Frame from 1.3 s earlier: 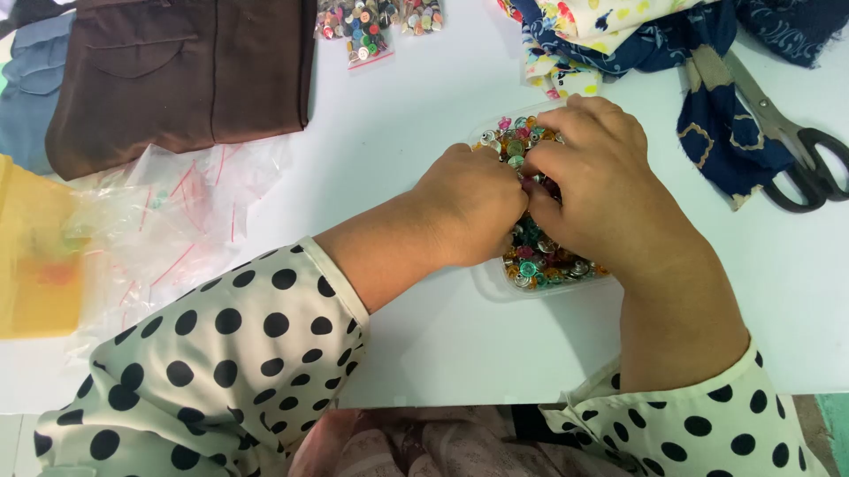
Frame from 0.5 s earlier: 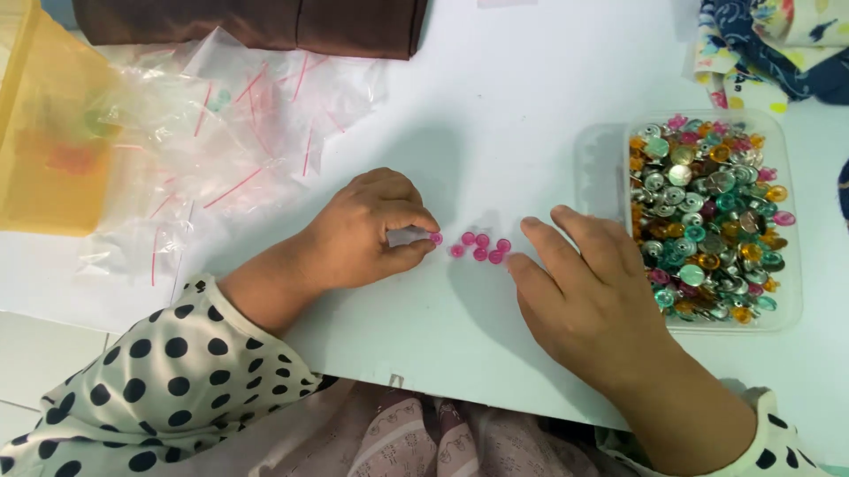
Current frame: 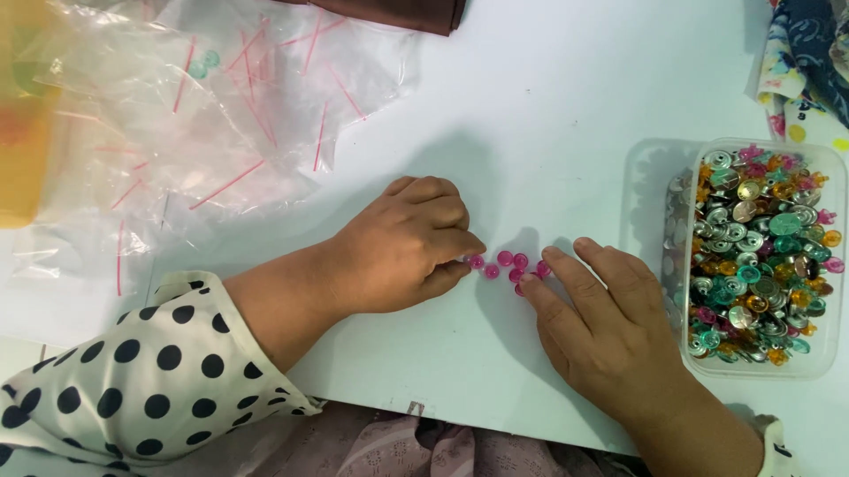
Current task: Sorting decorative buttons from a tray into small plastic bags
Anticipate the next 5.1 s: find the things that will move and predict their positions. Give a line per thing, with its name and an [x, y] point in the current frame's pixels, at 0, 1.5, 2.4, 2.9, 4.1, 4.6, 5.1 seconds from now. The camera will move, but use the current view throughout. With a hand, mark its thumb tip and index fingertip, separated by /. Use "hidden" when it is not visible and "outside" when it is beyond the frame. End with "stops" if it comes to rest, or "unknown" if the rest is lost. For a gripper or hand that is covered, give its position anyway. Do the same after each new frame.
pink button: hidden hidden hidden hidden [815, 214] outside outside
left hand: [471, 263]/[477, 253] [647, 341]/[684, 314] [753, 312]/[759, 248] [765, 227]/[758, 206] [791, 173]/[790, 174] [789, 179]/[824, 183] [783, 177]/[776, 157]
right hand: [541, 299]/[527, 281] outside [817, 237]/[825, 230] [817, 214]/[832, 194] [800, 221]/[836, 208] outside outside

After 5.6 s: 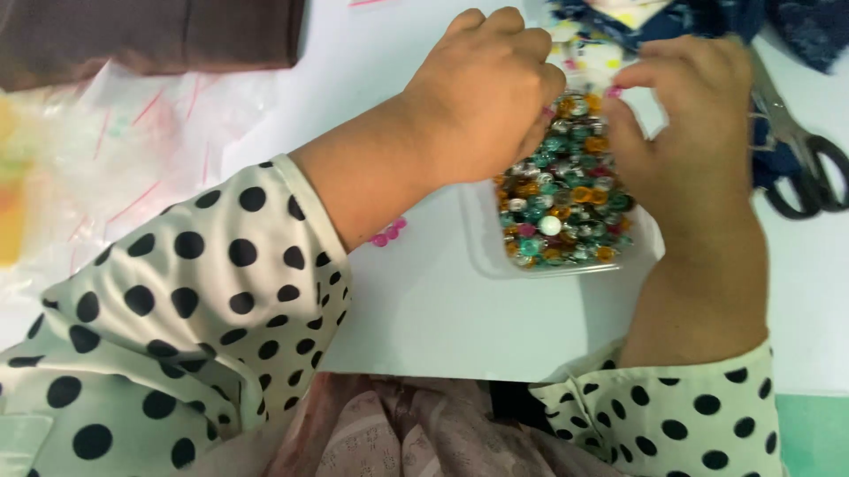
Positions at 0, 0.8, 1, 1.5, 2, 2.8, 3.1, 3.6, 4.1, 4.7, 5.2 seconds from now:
pink button: [614, 91] [333, 220] [357, 227] [371, 231] hidden hidden hidden hidden hidden hidden hidden
cluster of pink buttons: [389, 233] [389, 233] [389, 233] [389, 233] [391, 243] [376, 247] stops
left hand: [534, 114]/[526, 109] [316, 209]/[312, 198] [318, 205]/[309, 205] [315, 226]/[342, 218] [365, 267]/[354, 224] [354, 252]/[336, 238] [342, 270]/[323, 232] [350, 267]/[330, 234] [349, 264]/[327, 237] [351, 251]/[329, 235] [341, 264]/[317, 237]
right hand: [615, 95]/[621, 81] [339, 228]/[332, 210] [356, 234]/[359, 222] [366, 244]/[362, 214] [382, 263]/[369, 221] [358, 254]/[354, 229] [358, 265]/[344, 227] [368, 264]/[362, 231] [371, 268]/[363, 232] [358, 254]/[355, 232] [360, 261]/[355, 229]

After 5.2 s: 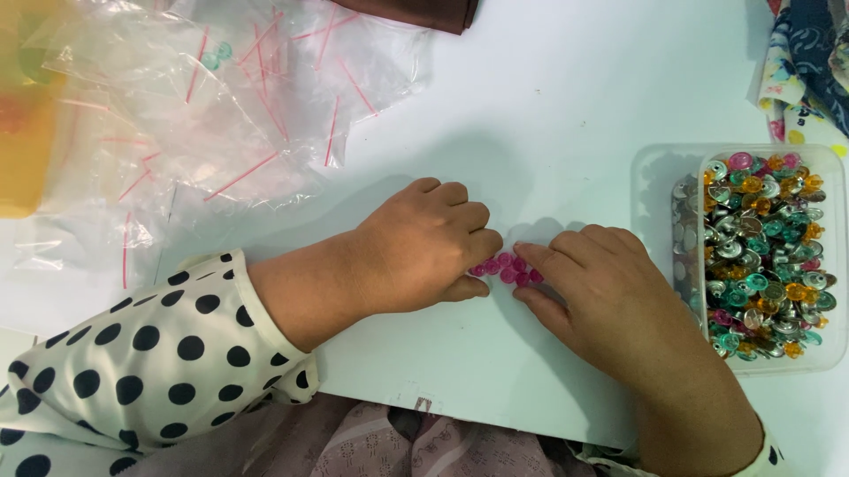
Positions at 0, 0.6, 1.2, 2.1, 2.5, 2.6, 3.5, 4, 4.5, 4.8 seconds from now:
cluster of pink buttons: [508, 268] [500, 268] [501, 270] [503, 268] [502, 269] [502, 267] [489, 266] [502, 269] [507, 267] [508, 266]
left hand: [482, 283]/[467, 249] [451, 291]/[456, 245] [483, 281]/[465, 249] [469, 243]/[457, 245] [458, 245]/[456, 244] [477, 267]/[461, 243] [481, 270]/[464, 243] [472, 278]/[469, 246] [477, 292]/[494, 245] [484, 292]/[493, 246]
right hand: [520, 293]/[520, 253] [516, 295]/[519, 255] [511, 288]/[510, 256] [513, 285]/[508, 253] [515, 291]/[513, 253] [515, 291]/[514, 252] [494, 282]/[494, 251] [505, 299]/[509, 249] [531, 288]/[527, 253] [525, 296]/[522, 250]

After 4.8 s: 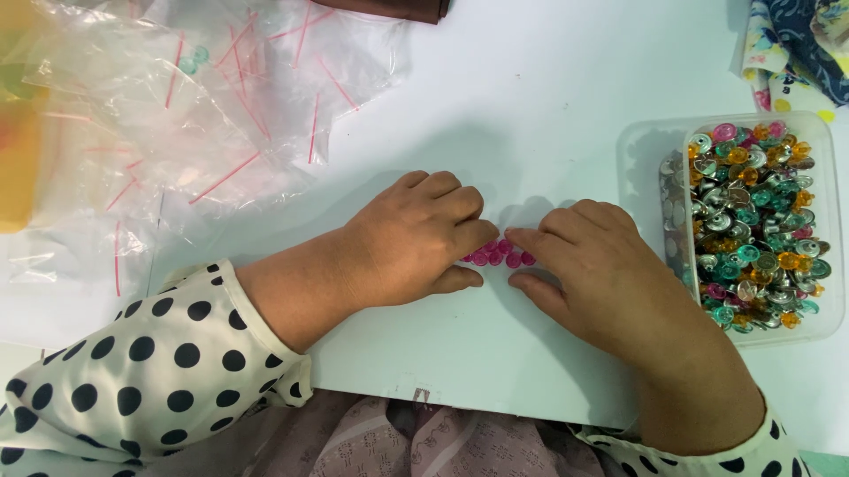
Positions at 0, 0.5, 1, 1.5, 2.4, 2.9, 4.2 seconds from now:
left hand: [475, 281]/[480, 234] [484, 259]/[469, 239] [470, 280]/[472, 231] [477, 282]/[486, 218] [245, 475]/[269, 443] [171, 474]/[168, 438] [227, 316]/[189, 263]
right hand: [515, 282]/[510, 236] [509, 279]/[503, 240] [511, 280]/[504, 236] [501, 285]/[501, 229] [291, 447]/[277, 422] [261, 408]/[246, 372] [210, 237]/[187, 210]

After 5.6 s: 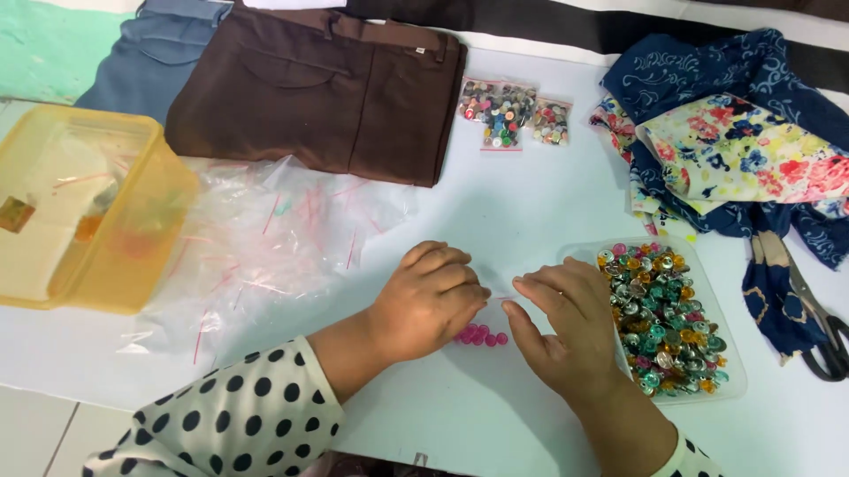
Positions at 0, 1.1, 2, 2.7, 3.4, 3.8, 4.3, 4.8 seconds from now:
small clear zip bag with red seal: [494, 288] [482, 290] [482, 291] [495, 291] [495, 281] [489, 283] [485, 283] [479, 309]
left hand: [489, 296]/[479, 299] [461, 283]/[458, 293] [465, 287]/[460, 293] [477, 300]/[476, 291] [462, 274]/[463, 227] [463, 273]/[467, 231] [453, 262]/[461, 244] [495, 336]/[500, 278]
right hand: [507, 301]/[516, 283] [509, 306]/[500, 293] [485, 327]/[499, 299] [494, 313]/[509, 302] [510, 318]/[522, 314] [505, 320]/[511, 302] [508, 314]/[514, 292] [482, 326]/[492, 311]

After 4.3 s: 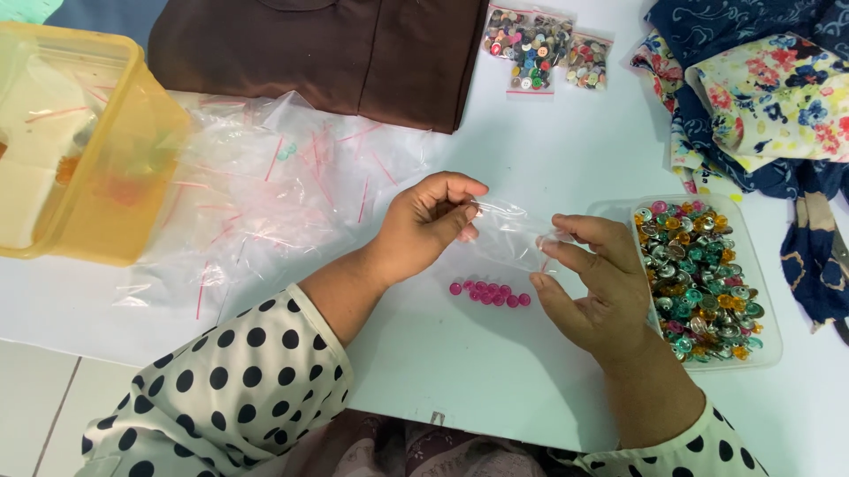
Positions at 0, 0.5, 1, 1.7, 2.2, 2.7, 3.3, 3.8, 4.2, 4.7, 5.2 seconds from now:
small clear zip bag with red seal: [508, 236] [502, 264] [503, 264] [482, 240] [477, 234] [478, 242] [485, 266] [490, 272] [493, 274] [492, 275] [469, 235]
pink button: [524, 299] [524, 299] [524, 299] [524, 299] [522, 301] [527, 292] [528, 285] [529, 278] [484, 274] hidden hidden
left hand: [470, 213]/[482, 192] [517, 294]/[530, 229] [515, 290]/[525, 231] [499, 271]/[488, 214] [479, 256]/[481, 215] [479, 263]/[482, 226] [484, 283]/[491, 249] [495, 289]/[515, 244] [506, 302]/[522, 246] [505, 307]/[527, 249] [489, 269]/[489, 206]
right hand: [534, 271]/[543, 246] [505, 283]/[517, 266] [501, 289]/[515, 276] [537, 270]/[539, 259] [522, 306]/[523, 302] [528, 295]/[532, 297] [536, 270]/[522, 279] [534, 271]/[518, 287] [531, 284]/[515, 286] [516, 289]/[511, 284] [504, 296]/[501, 295]

